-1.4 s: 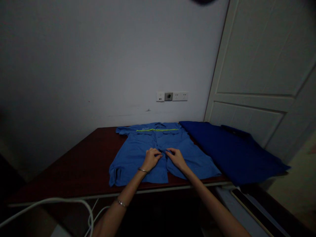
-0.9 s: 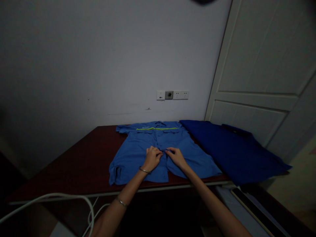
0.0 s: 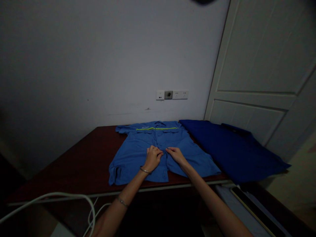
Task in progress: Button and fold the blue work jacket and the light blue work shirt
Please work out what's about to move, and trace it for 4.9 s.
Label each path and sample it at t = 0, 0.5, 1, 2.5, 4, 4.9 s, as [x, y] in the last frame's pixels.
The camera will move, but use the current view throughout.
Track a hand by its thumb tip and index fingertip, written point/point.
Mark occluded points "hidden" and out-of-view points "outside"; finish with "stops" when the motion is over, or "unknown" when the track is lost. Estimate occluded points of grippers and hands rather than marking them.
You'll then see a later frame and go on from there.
right hand: [166, 149]/[166, 154] [169, 146]/[164, 151] [165, 151]/[163, 151] [167, 151]/[160, 147] [166, 152]/[163, 149] [164, 152]/[163, 153]

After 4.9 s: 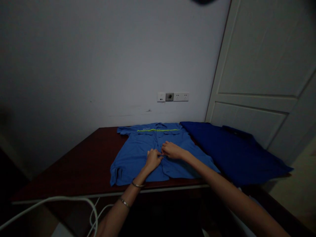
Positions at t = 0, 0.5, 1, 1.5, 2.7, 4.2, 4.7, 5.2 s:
left hand: [162, 157]/[163, 156] [162, 157]/[164, 156] [162, 157]/[164, 157] [161, 157]/[165, 158] [163, 174]/[165, 175] [161, 159]/[158, 157] [163, 162]/[160, 160] [163, 163]/[161, 159]
right hand: [165, 154]/[163, 154] [165, 154]/[164, 155] [165, 155]/[165, 157] [165, 156]/[167, 158] [175, 186]/[170, 178] [165, 152]/[163, 152] [166, 156]/[163, 156] [166, 157]/[164, 159]

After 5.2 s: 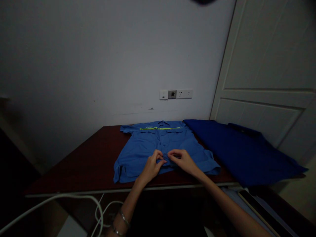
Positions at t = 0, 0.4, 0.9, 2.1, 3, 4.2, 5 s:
left hand: [165, 161]/[164, 157] [166, 161]/[166, 156] [167, 164]/[167, 162] [164, 165]/[164, 166] [166, 162]/[166, 161] [165, 163]/[166, 162] [164, 159]/[164, 160]
right hand: [168, 156]/[166, 157] [169, 155]/[167, 161] [168, 160]/[166, 160] [167, 164]/[165, 164] [166, 159]/[164, 159] [166, 160]/[160, 151] [165, 155]/[162, 145]

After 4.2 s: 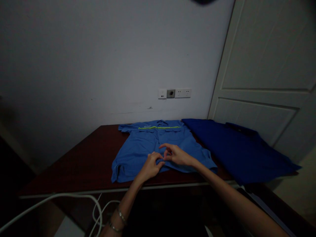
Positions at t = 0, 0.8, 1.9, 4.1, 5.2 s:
left hand: [163, 162]/[164, 161] [163, 158]/[162, 159] [164, 158]/[164, 160] [123, 148]/[114, 150] [116, 170]/[118, 167]
right hand: [164, 159]/[159, 150] [164, 154]/[160, 144] [166, 157]/[158, 145] [207, 164]/[206, 155] [207, 159]/[207, 147]

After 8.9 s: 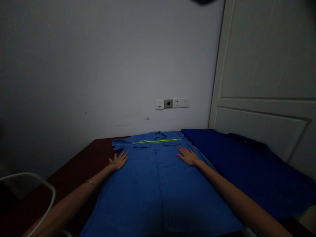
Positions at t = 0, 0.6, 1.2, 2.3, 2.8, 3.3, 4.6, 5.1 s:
left hand: [128, 157]/[128, 152] [137, 151]/[136, 147] [128, 151]/[130, 147] [121, 206]/[132, 188] [153, 232]/[154, 219] [170, 235]/[165, 234] outside [124, 183]/[129, 176]
right hand: [177, 155]/[178, 149] [160, 152]/[160, 147] [167, 147]/[165, 143] [185, 172]/[184, 162] [149, 159]/[148, 154] [150, 155]/[150, 151] [144, 156]/[144, 152] [147, 172]/[143, 164]

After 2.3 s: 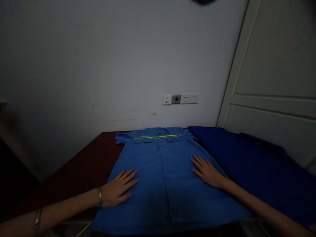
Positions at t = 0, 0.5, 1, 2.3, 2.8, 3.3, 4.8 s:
left hand: [130, 197]/[140, 181] [161, 223]/[161, 212] [177, 227]/[171, 225] outside [132, 176]/[136, 169] [131, 168]/[131, 158] [130, 137]/[128, 133]
right hand: [192, 170]/[191, 159] [155, 155]/[154, 149] [156, 150]/[156, 145] [150, 151]/[150, 146] [154, 166]/[150, 158] [154, 179]/[151, 166] [180, 141]/[181, 136]

